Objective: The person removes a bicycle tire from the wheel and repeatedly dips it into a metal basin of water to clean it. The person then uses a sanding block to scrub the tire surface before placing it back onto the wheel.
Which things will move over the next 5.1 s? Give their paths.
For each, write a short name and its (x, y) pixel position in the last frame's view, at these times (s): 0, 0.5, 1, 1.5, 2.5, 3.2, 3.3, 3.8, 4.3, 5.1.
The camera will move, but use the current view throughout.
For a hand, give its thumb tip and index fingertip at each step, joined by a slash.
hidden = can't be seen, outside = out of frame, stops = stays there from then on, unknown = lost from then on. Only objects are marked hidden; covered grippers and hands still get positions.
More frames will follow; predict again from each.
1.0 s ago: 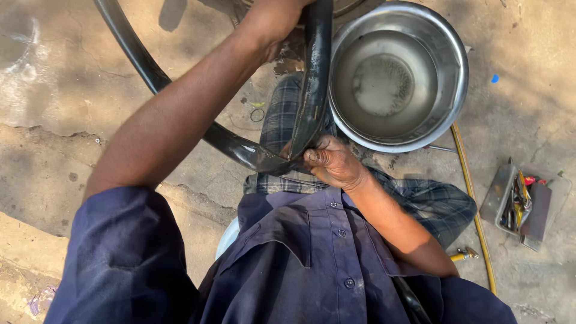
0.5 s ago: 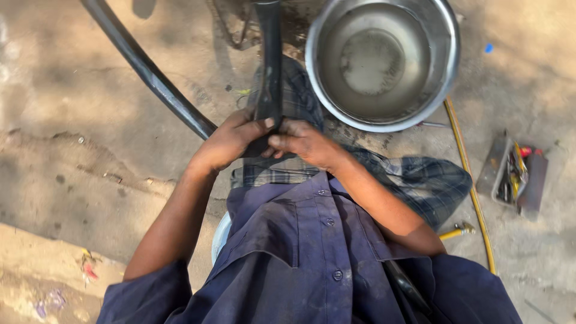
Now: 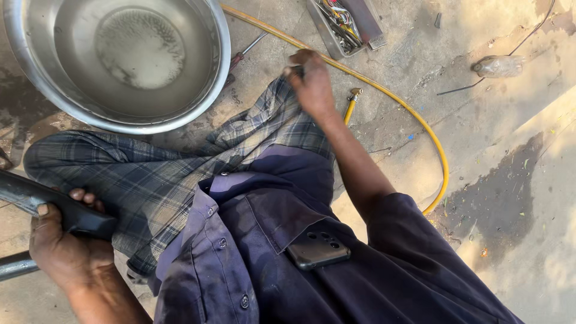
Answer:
black rubber inner tube: (36, 198) (47, 187) (50, 184) (50, 183) (74, 171) (86, 190) (71, 182) (57, 184) (55, 181) (71, 145)
clear plastic box of tools: (344, 22) (346, 13) (341, 65) (336, 60) stops
dark sanding block: (364, 20) (364, 20) (364, 20) (350, 60) (357, 11) (25, 176) (55, 160) (157, 21) (367, 45) (105, 43)
left hand: (45, 208)/(64, 195) (72, 198)/(71, 189) (72, 192)/(69, 186) (74, 191)/(70, 185) (105, 185)/(94, 167) (113, 191)/(100, 174) (106, 190)/(99, 173) (96, 198)/(94, 181) (90, 195)/(93, 179) (118, 166)/(120, 159)
right hand: (287, 71)/(293, 61) (342, 41)/(350, 39) (335, 102)/(335, 101) (349, 74)/(364, 69) outside (53, 197)/outside (50, 178)/outside (124, 42)/outside (349, 31)/(382, 6) outside/(9, 23)

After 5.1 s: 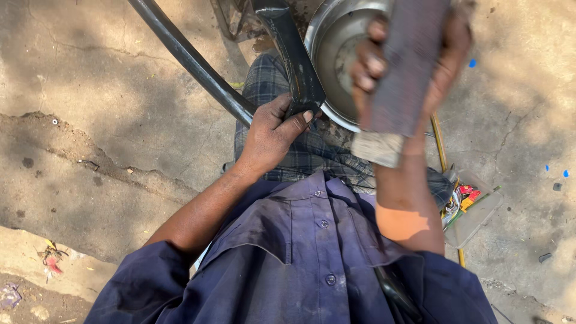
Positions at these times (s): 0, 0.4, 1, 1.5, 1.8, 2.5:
black rubber inner tube: (304, 81) (306, 79) (315, 71) (317, 71) (287, 62) (322, 64)
dark sanding block: (407, 67) (374, 14) (345, 58) (371, 32) (372, 139) (365, 50)
left hand: (307, 117)/(308, 114) (310, 116)/(312, 114) (326, 105)/(312, 104) (318, 107)/(316, 93) (291, 98)/(299, 81) (323, 100)/(316, 94)
right hand: (459, 31)/(402, 22) outside outside/(365, 10) outside (390, 109)/(380, 91) outside

